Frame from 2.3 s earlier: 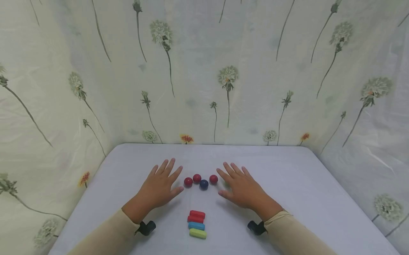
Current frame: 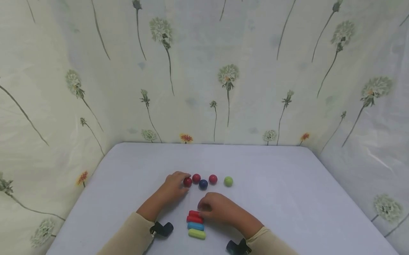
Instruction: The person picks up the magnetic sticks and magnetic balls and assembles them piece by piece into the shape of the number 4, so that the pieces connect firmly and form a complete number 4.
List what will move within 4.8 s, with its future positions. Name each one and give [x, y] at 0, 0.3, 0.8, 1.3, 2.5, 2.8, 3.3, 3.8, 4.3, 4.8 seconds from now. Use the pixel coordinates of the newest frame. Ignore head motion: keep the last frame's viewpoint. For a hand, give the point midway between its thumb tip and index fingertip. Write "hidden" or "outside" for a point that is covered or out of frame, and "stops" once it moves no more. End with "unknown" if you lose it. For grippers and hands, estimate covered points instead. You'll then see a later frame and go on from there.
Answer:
red magnetic ball: [187, 182] [187, 185] [186, 186] [185, 188] stops
red magnetic stick: [196, 214] [197, 213] [199, 207] [202, 202] [200, 195] [199, 194] [199, 194] stops
left hand: [198, 181] [198, 184] [197, 185] [196, 187] [198, 189] stops
right hand: [206, 209] [208, 211] [209, 205] [210, 199] [209, 192] [208, 192] [208, 192] [208, 191] [208, 189] [206, 184]

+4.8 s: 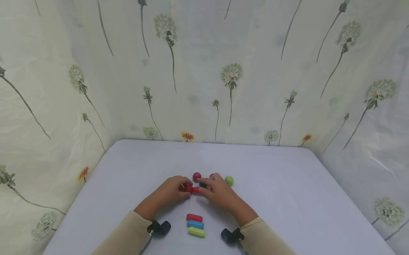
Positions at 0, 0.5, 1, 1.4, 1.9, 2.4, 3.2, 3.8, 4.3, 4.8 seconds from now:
green magnetic ball: [229, 181] [229, 181] [229, 181] [227, 180] [224, 184] [219, 188] [212, 190] stops
right hand: [207, 183] [212, 180] [229, 176] [232, 179] [229, 182] [223, 186] [216, 190] [215, 191] [213, 183] [200, 201]

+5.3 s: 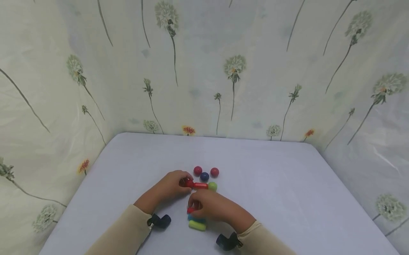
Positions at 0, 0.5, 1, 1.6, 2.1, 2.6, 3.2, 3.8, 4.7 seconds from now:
red magnetic stick: [192, 210] [192, 210] [193, 209] [196, 193] [198, 178] [192, 172] stops
right hand: [198, 209] [199, 209] [199, 208] [202, 193] [206, 171] [201, 166] [199, 166] [205, 164] [220, 167]

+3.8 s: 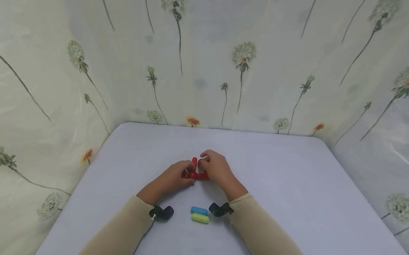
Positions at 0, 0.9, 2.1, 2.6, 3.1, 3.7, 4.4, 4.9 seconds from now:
red magnetic ball: [202, 164] [202, 164] [202, 164] [201, 162] [200, 156] [196, 155] [195, 155] [193, 156]
right hand: [210, 157] [225, 161] [209, 159] [209, 161] [208, 155] [205, 153] stops

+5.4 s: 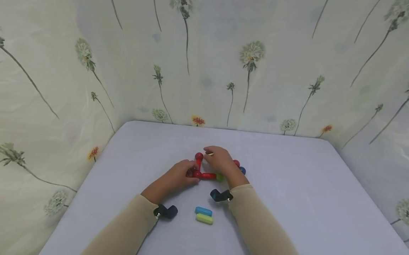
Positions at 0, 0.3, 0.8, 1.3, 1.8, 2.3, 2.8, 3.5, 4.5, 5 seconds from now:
light blue magnetic stick: [204, 211] [204, 211] [204, 211] [204, 211] [204, 211] [200, 211] [202, 208] [211, 183] [219, 160] [219, 163]
right hand: [212, 152] [211, 153] [202, 179] [200, 202] [205, 209] [207, 209] [208, 206] [216, 180] [226, 154] [226, 157]

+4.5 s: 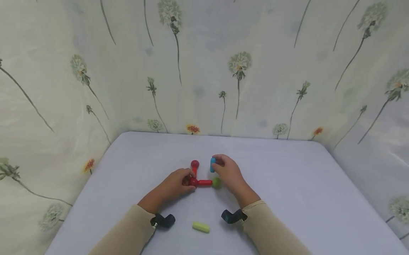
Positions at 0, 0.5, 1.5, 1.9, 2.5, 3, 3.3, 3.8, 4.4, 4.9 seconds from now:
left hand: [204, 182] [204, 182] [204, 182] [204, 181] [204, 181] [204, 182] [203, 176] [216, 176] [228, 183] [227, 184]
right hand: [220, 160] [220, 162] [223, 165] [223, 167] [222, 168] [232, 161] [236, 158] [235, 163] [235, 167] [234, 163]

